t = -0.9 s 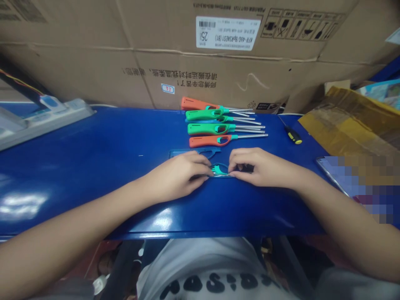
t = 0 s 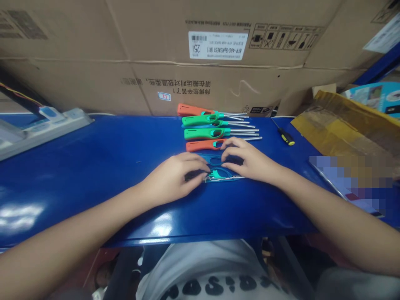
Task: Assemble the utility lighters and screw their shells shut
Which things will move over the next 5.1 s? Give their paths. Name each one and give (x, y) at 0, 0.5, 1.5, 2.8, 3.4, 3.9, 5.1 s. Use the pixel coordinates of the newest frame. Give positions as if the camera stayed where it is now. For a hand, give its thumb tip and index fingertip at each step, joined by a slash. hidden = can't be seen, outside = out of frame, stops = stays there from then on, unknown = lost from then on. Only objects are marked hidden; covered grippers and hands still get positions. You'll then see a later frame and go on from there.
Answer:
blue utility lighter: (214, 175) (212, 176) (211, 175) (212, 167) (215, 157) (214, 157) (215, 179)
blue lighter shell half: (206, 158) (213, 160) (206, 175) hidden hidden hidden hidden
left hand: (206, 175)/(212, 173) (200, 168)/(207, 159) (196, 184)/(202, 173) (203, 173)/(201, 169) (201, 165)/(207, 156) (202, 166)/(211, 149) (209, 187)/(207, 182)
right hand: (223, 164)/(222, 163) (227, 156)/(222, 150) (216, 183)/(212, 170) (222, 171)/(220, 165) (233, 161)/(231, 157) (233, 157)/(234, 159) (223, 186)/(221, 181)

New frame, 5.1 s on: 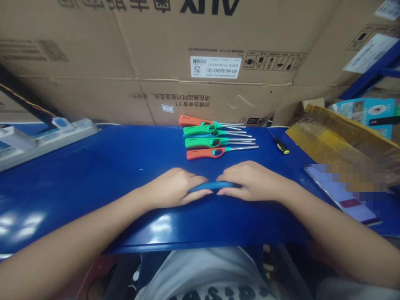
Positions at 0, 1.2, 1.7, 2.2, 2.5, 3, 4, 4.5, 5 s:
blue utility lighter: (214, 186) (202, 163) (208, 171) (208, 173) (209, 173) (212, 171) (213, 172) (217, 171) (214, 175)
black and yellow screwdriver: (281, 146) (281, 146) (281, 146) (281, 146) (281, 146) (281, 146) (281, 146) (281, 146) (240, 150)
left hand: (208, 193)/(206, 188) (192, 170)/(193, 164) (201, 180)/(197, 182) (200, 182)/(196, 185) (199, 180)/(201, 175) (205, 177)/(203, 181) (206, 178)/(214, 172) (202, 176)/(205, 167) (196, 185)/(198, 176)
right hand: (221, 193)/(220, 188) (241, 160)/(240, 159) (227, 171)/(224, 169) (227, 173)/(223, 174) (225, 174)/(223, 173) (228, 171)/(227, 170) (226, 174)/(223, 170) (236, 165)/(236, 166) (274, 138)/(275, 135)

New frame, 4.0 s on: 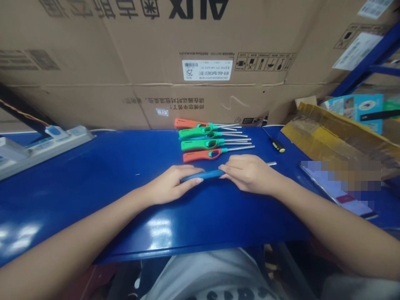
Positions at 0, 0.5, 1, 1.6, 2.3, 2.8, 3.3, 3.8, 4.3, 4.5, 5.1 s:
blue utility lighter: (209, 174) (213, 173) (211, 177) (208, 187) (223, 185) (227, 183) stops
black and yellow screwdriver: (276, 144) (276, 144) (232, 151) (132, 167) (200, 141) (233, 143) (231, 146) (233, 145) (235, 146) (234, 149) (220, 153)
small screw: (138, 174) (138, 174) (138, 174) (138, 174) (178, 155) (204, 170) (203, 174) (205, 176) (206, 176) (206, 179) hidden
left hand: (202, 181)/(211, 174) (199, 179)/(202, 169) (193, 188)/(195, 179) (199, 192)/(206, 179) (207, 196)/(214, 180) (207, 184)/(207, 169) (206, 179)/(205, 177) (207, 181)/(206, 180) (208, 183)/(208, 180) (209, 185)/(209, 183) (213, 194)/(211, 193)
right hand: (223, 176)/(220, 172) (233, 166)/(233, 167) (269, 137)/(270, 135) (151, 163)/(148, 167) (208, 125)/(211, 136) (235, 120)/(234, 137) (232, 123)/(232, 140) (238, 116)/(236, 140) (242, 114)/(239, 141) (241, 119)/(236, 145) (220, 161)/(217, 127)

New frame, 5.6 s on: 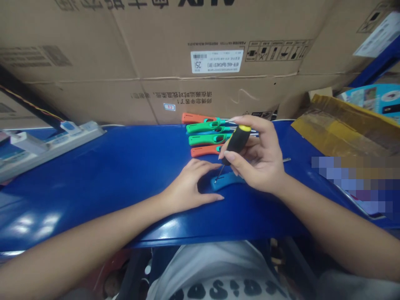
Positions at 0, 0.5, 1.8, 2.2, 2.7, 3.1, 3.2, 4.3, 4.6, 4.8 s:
black and yellow screwdriver: (236, 144) (232, 148) (225, 152) (224, 145) (227, 150) (230, 150) (234, 154) (225, 152) (229, 156) (228, 155)
left hand: (222, 200)/(222, 168) (220, 195)/(223, 175) (220, 192)/(216, 182) (219, 193)/(218, 184) stops
right hand: (224, 159)/(231, 123) (222, 163)/(226, 131) (217, 169)/(217, 136) (224, 154)/(217, 126) (221, 159)/(218, 135) (219, 160)/(217, 140) (223, 160)/(217, 137) (227, 155)/(211, 135) (224, 161)/(211, 137) (221, 163)/(214, 142)

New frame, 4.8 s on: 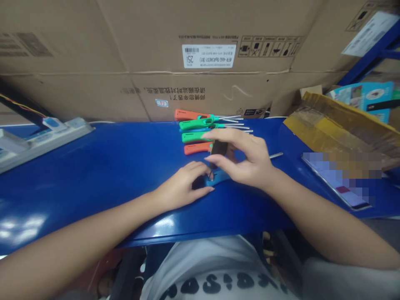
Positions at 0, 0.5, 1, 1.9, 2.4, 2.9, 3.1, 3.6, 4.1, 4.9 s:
blue utility lighter: (225, 177) (226, 175) (223, 177) (227, 175) (225, 176) (227, 174) (226, 175) (213, 181) (217, 180) (224, 176)
black and yellow screwdriver: (218, 151) (215, 155) (215, 154) (209, 151) (214, 148) (218, 152) (218, 149) (223, 166) (210, 156) (209, 155)
right hand: (212, 159)/(204, 138) (219, 153)/(201, 139) (213, 158)/(204, 146) (219, 149)/(201, 135) (211, 158)/(205, 138) (220, 151)/(207, 135) (215, 152)/(209, 139) (212, 171)/(206, 156) (218, 157)/(197, 141) (218, 152)/(200, 141)

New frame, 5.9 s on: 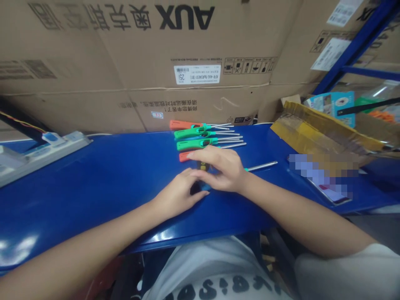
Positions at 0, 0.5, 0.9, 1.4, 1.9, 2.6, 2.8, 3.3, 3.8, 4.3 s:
blue utility lighter: (206, 187) (212, 181) (212, 181) (211, 179) (198, 129) hidden hidden hidden hidden hidden
black and yellow screwdriver: (204, 167) (265, 98) (266, 131) (273, 134) (281, 138) (281, 138) (281, 138) (281, 138) (281, 138) hidden
orange utility lighter: (186, 157) (186, 157) (186, 157) (186, 157) (186, 157) (205, 157) (206, 167) (193, 184) (197, 180) (203, 179)
green utility lighter: (196, 144) (196, 144) (196, 144) (196, 144) (196, 144) (199, 146) (198, 155) (196, 169) (197, 165) (206, 158)
green utility lighter: (192, 133) (192, 133) (192, 133) (192, 133) (192, 133) (203, 132) (203, 139) (204, 150) (203, 148) (200, 146)
orange utility lighter: (186, 126) (186, 126) (186, 126) (186, 126) (186, 126) (197, 125) (196, 127) (194, 130) (191, 130) (189, 132)
left hand: (207, 191)/(207, 182) (199, 192)/(201, 176) (196, 189)/(200, 181) (202, 185)/(202, 178) (190, 134)/(194, 127) (206, 134)/(198, 125) (208, 142)/(201, 128) (212, 148)/(200, 129) (201, 146)/(204, 135) (203, 182)/(206, 158)
right hand: (192, 175)/(186, 160) (254, 107)/(261, 88) (261, 133)/(258, 132) (256, 139)/(257, 134) (241, 127)/(237, 122) (218, 153)/(216, 135) (216, 166)/(212, 137) (211, 178)/(207, 139) (209, 170)/(203, 145) (259, 141)/(263, 130)

